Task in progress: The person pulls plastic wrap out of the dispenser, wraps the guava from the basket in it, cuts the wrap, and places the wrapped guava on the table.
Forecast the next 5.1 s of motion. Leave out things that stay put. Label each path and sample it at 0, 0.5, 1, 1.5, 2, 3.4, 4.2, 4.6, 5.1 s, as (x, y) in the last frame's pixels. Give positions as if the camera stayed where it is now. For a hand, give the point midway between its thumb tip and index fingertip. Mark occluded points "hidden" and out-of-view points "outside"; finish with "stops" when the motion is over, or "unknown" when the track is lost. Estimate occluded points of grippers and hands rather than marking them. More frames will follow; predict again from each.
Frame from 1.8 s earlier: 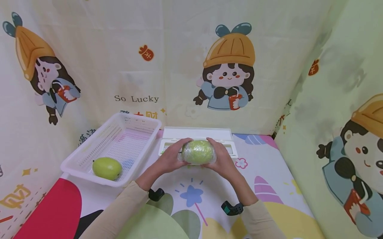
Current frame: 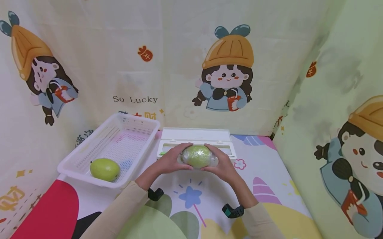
green guava: (197, 157) (197, 155) (198, 155) (196, 156) (197, 157) (197, 156) (195, 168) (195, 175) (194, 181)
clear plastic wrap sheet: (197, 156) (197, 155) (198, 155) (196, 156) (197, 156) (197, 156) (196, 167) (195, 172) (194, 177)
left hand: (192, 157) (191, 156) (191, 156) (190, 158) (191, 157) (191, 157) (190, 170) (189, 177) (188, 184)
right hand: (202, 158) (201, 155) (202, 157) (199, 156) (201, 160) (202, 159) (199, 171) (199, 178) (198, 184)

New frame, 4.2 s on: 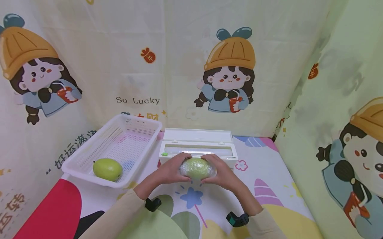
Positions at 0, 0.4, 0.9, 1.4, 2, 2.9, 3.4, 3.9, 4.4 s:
green guava: (196, 169) (196, 175) (195, 182) (196, 183) (195, 182) (195, 185) stops
clear plastic wrap sheet: (197, 167) (196, 173) (196, 178) stops
left hand: (191, 171) (190, 178) (189, 184) (189, 185) (190, 183) (188, 179) (186, 174) (180, 166) (177, 162)
right hand: (201, 171) (201, 178) (199, 184) (199, 185) (200, 184) (200, 182) (200, 177) (198, 171) (196, 166)

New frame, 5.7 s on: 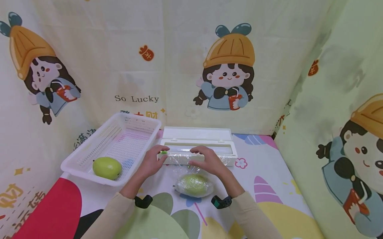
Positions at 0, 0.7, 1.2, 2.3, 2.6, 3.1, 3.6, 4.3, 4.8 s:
right hand: (189, 159) (189, 159) (191, 159) (192, 160) (191, 160) (192, 158) (184, 154) (175, 154) (172, 156)

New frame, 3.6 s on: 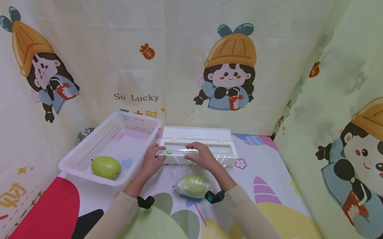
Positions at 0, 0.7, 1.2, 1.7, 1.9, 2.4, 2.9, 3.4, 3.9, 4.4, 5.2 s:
left hand: (164, 153) (165, 154) (165, 154) (165, 153) (165, 154) (167, 154) (169, 154) (170, 154) (171, 155) stops
right hand: (184, 153) (175, 154) stops

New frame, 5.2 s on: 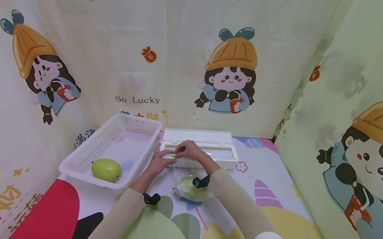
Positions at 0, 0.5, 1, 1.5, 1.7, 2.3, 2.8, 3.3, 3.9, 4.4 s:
green slide cutter: (174, 155) (174, 155) (174, 155) (174, 155) (174, 156) (175, 155) (175, 156) (176, 156) (191, 155) (194, 155)
right hand: (174, 157) (174, 157) (175, 157) (175, 158) (175, 158) (175, 158) (176, 158) (177, 158) (191, 157) (194, 157)

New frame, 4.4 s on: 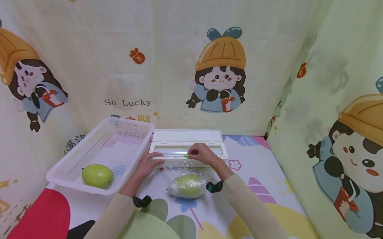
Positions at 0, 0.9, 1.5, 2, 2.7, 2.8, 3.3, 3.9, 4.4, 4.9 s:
clear plastic wrap sheet: (187, 178) (187, 178) (187, 178) (187, 178) (187, 178) (187, 178) (189, 181) (188, 184) (187, 186) (188, 187)
green slide cutter: (187, 155) (199, 156) (224, 158) stops
left hand: (162, 159) (161, 160) (163, 160) (163, 159) (161, 157) (160, 157) (160, 162) (162, 167) (159, 167) (164, 163)
right hand: (187, 158) (201, 158) (225, 160) (229, 161) (228, 159) (227, 160) (217, 165) (198, 179) (197, 188) (198, 186)

